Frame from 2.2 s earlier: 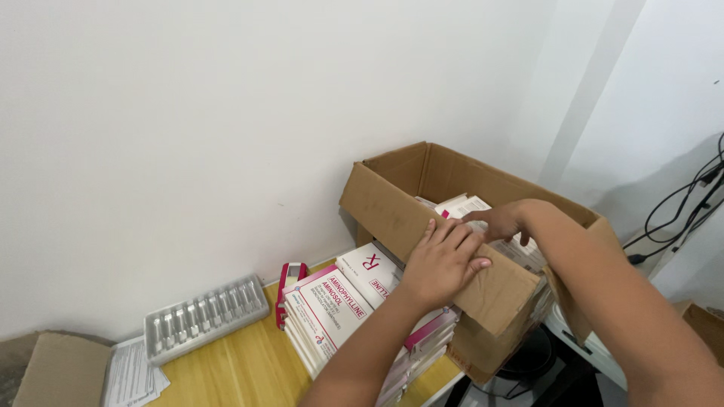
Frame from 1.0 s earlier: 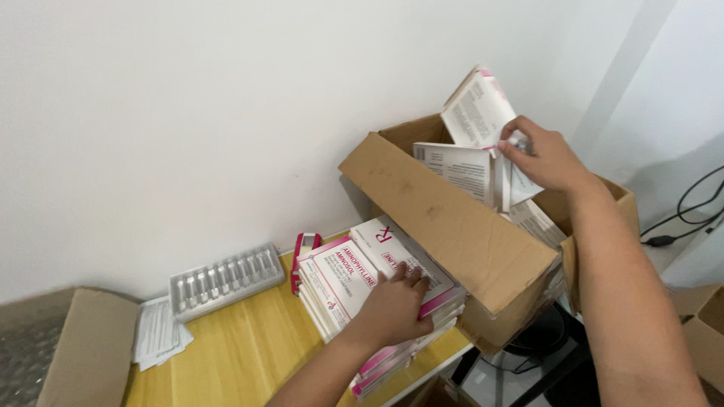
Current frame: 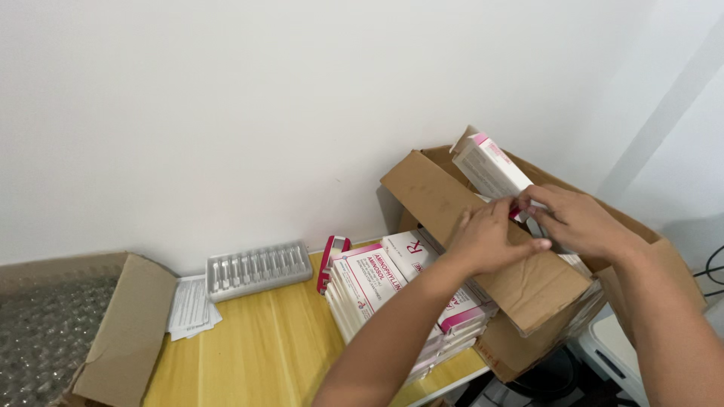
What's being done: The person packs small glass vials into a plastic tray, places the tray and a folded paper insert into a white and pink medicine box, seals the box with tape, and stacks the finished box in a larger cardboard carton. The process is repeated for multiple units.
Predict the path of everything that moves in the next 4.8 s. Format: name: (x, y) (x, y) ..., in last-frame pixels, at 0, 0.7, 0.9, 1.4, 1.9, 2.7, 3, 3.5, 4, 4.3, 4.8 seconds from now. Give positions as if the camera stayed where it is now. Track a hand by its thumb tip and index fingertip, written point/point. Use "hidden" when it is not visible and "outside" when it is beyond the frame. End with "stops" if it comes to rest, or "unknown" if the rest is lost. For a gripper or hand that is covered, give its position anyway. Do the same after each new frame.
white and pink medicine box: (496, 172) (468, 169) (351, 232) (262, 314) (212, 246) (202, 265) (190, 242) stops
clear plastic vial tray: (258, 266) (258, 266) (258, 266) (258, 266) (258, 266) (247, 281) (239, 276) (227, 260) (213, 285) (226, 346) (200, 366)
left hand: (546, 243)/(514, 198) (430, 260)/(372, 194) (366, 282)/(281, 217) (258, 374)/(210, 293) (199, 260)/(205, 240) (210, 290)/(225, 259) (224, 313)/(223, 289) (222, 313)/(218, 290) (211, 323)/(203, 300) (152, 332)/(146, 315) (23, 366)/(29, 348)
right hand: (532, 212)/(528, 209) (475, 232)/(489, 210) (364, 301)/(374, 274) (294, 334)/(319, 306) (269, 323)/(273, 310) (248, 283)/(248, 282) (243, 270)/(244, 272) (242, 240)/(242, 242) (234, 304)/(243, 301) (226, 371)/(228, 362) (217, 355)/(203, 343)

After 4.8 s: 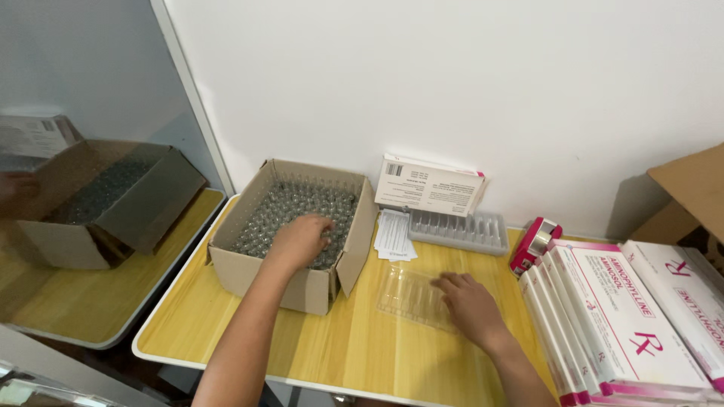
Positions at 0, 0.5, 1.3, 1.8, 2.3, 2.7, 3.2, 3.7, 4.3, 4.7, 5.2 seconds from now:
clear plastic vial tray: (428, 301) (424, 304) (438, 333) (438, 333) (438, 333) (438, 333) (438, 333) (438, 333) (438, 333) (432, 339) (434, 321)
small glass vial: hidden hidden hidden (295, 238) (358, 252) (400, 281) (391, 290) (391, 306) (385, 311) (385, 316) (386, 309)
small glass vial: hidden hidden hidden (318, 244) (401, 256) (408, 303) (395, 292) (402, 297) (398, 311) (396, 315) (396, 310)
left hand: (327, 240)/(330, 229) (325, 239)/(332, 234) (309, 251)/(309, 253) (299, 234)/(291, 233) (345, 214)/(355, 221) (396, 247)/(405, 255) (382, 251)/(395, 259) (396, 260)/(391, 249) (393, 297)/(389, 284) (392, 304)/(390, 291) (391, 292)/(386, 276)
right hand: (445, 299)/(436, 282) (460, 320)/(434, 303) (326, 246)/(325, 246) (324, 241)/(324, 239) (422, 233)/(421, 229) (421, 283)/(419, 280) (405, 280)/(408, 275) (401, 284)/(404, 261) (410, 291)/(405, 282) (403, 295)/(410, 292) (403, 300)/(411, 292)

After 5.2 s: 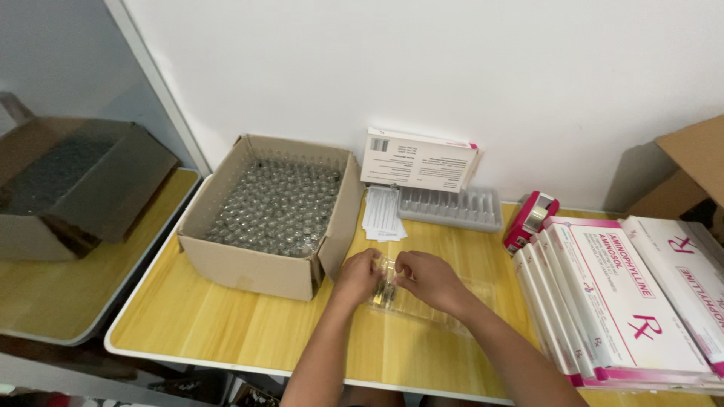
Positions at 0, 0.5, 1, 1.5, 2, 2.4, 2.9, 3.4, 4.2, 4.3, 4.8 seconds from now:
clear plastic vial tray: (428, 303) (428, 284) (428, 284) (428, 284) (428, 284) (428, 284) (428, 284) (428, 284) (432, 280) (433, 280) (435, 285)
small glass vial: hidden hidden hidden hidden (355, 229) (393, 246) (400, 253) (400, 268) (398, 276) (398, 276) hidden
small glass vial: hidden hidden hidden hidden (384, 227) (406, 272) (408, 261) (425, 275) (409, 280) (410, 281) hidden
left hand: (383, 273)/(377, 256) (319, 225)/(311, 216) (290, 240)/(278, 233) (284, 236)/(274, 235) (324, 196)/(335, 199) (375, 215)/(386, 224) (395, 224)/(397, 235) (403, 282)/(407, 243) (395, 281)/(402, 254) (396, 282)/(403, 255) (406, 278)/(408, 256)
right hand: (394, 283)/(403, 273) (371, 249)/(373, 244) (307, 223)/(305, 216) (304, 212)/(307, 210) (406, 204)/(403, 203) (412, 254)/(412, 256) (410, 255)/(409, 249) (423, 272)/(420, 238) (408, 280)/(411, 249) (408, 280)/(412, 254) (375, 238)/(369, 226)

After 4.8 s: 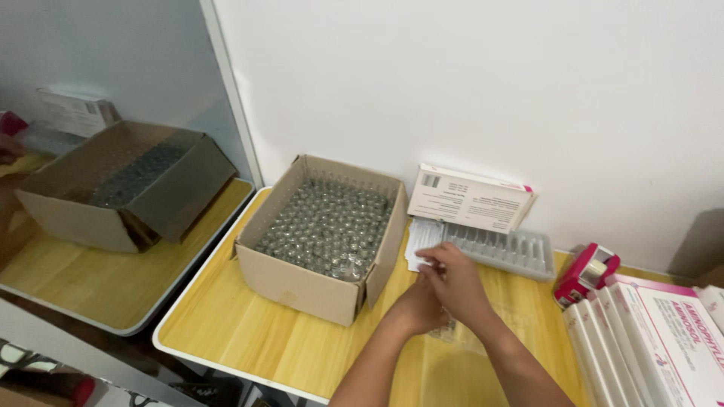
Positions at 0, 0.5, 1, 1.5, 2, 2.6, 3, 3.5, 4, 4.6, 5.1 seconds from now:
clear plastic vial tray: (481, 328) (478, 318) (472, 325) (493, 327) (493, 327) (479, 317) (493, 324) (491, 317) (491, 326) (488, 322) (485, 324)
small glass vial: hidden (345, 248) (433, 251) (485, 283) (465, 319) (467, 320) (467, 322) (466, 325) (466, 329) (466, 329) hidden
small glass vial: hidden hidden hidden hidden hidden hidden hidden (352, 252) (476, 289) (475, 327) (474, 328)
left hand: (448, 314)/(451, 292) (461, 309)/(467, 289) (456, 304)/(463, 290) (473, 292)/(475, 289) (460, 295)/(458, 289) (465, 327)/(458, 309) (458, 287)/(452, 280) (457, 290)/(453, 285) (454, 290)/(455, 284) (472, 326)/(462, 312) (473, 332)/(464, 311)
right hand: (424, 270)/(419, 256) (347, 248)/(346, 243) (467, 240)/(463, 231) (503, 272)/(497, 262) (461, 296)/(460, 293) (471, 293)/(473, 281) (355, 250)/(352, 241) (361, 244)/(361, 236) (495, 276)/(492, 272) (480, 310)/(476, 305) (482, 313)/(479, 299)

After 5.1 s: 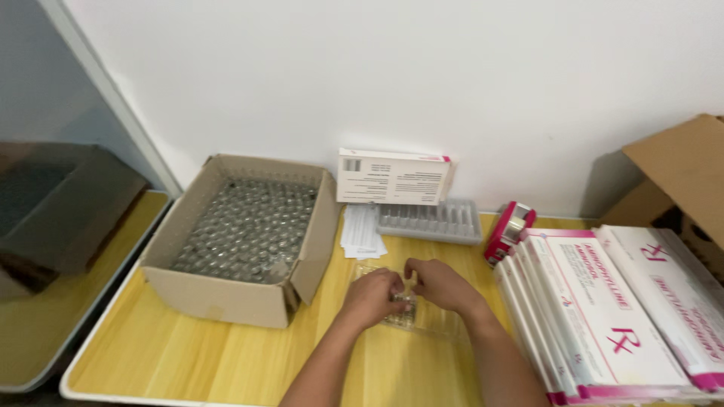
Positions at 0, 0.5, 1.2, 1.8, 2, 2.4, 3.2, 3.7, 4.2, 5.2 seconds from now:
clear plastic vial tray: (407, 303) (415, 302) (400, 304) (402, 299) (401, 298) (401, 298) (407, 307) (407, 302) (389, 301) (394, 294)
small glass vial: hidden (290, 253) (359, 241) (418, 302) (418, 305) (417, 305) hidden hidden hidden (411, 303)
small glass vial: hidden hidden hidden hidden hidden hidden hidden (269, 244) (340, 220) (423, 298)
left hand: (407, 310)/(397, 291) (401, 276)/(390, 276) (400, 274)/(390, 273) (410, 293)/(404, 291) (415, 304)/(405, 298) (416, 312)/(406, 300) (418, 298)/(415, 294) (413, 294)/(414, 294) (420, 316)/(410, 300) (413, 308)/(403, 288)
right hand: (414, 289)/(410, 276) (292, 252)/(294, 243) (386, 218)/(382, 215) (421, 275)/(417, 275) (422, 279)/(420, 276) (420, 285)/(422, 275) (282, 242)/(274, 235) (269, 245)/(269, 235) (368, 198)/(365, 196) (430, 275)/(424, 270)

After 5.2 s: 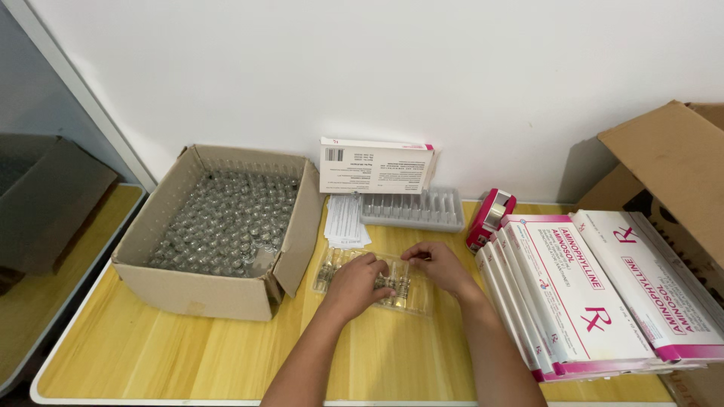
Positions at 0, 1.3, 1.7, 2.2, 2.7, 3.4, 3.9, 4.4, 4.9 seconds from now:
clear plastic vial tray: (373, 283) (379, 278) (380, 282) (374, 285) (371, 281) (371, 281) (373, 279) (359, 270) (349, 269)
small glass vial: hidden (237, 251) (239, 257) (415, 267) (416, 284) (415, 287) (416, 292) hidden hidden
left hand: (392, 297)/(383, 276) (395, 275)/(394, 267) (397, 274)/(394, 271) (384, 275)/(382, 271) (419, 300)/(415, 276) (420, 299)/(411, 276) (416, 299)/(416, 295) (404, 275)/(400, 272) (399, 273)/(397, 270)
right hand: (410, 263)/(404, 258) (241, 250)/(231, 241) (236, 250)/(238, 244) (432, 248)/(428, 243) (424, 266)/(418, 264) (421, 268)/(418, 262) (420, 271)/(420, 258) (288, 230)/(286, 222) (268, 218)/(273, 215)

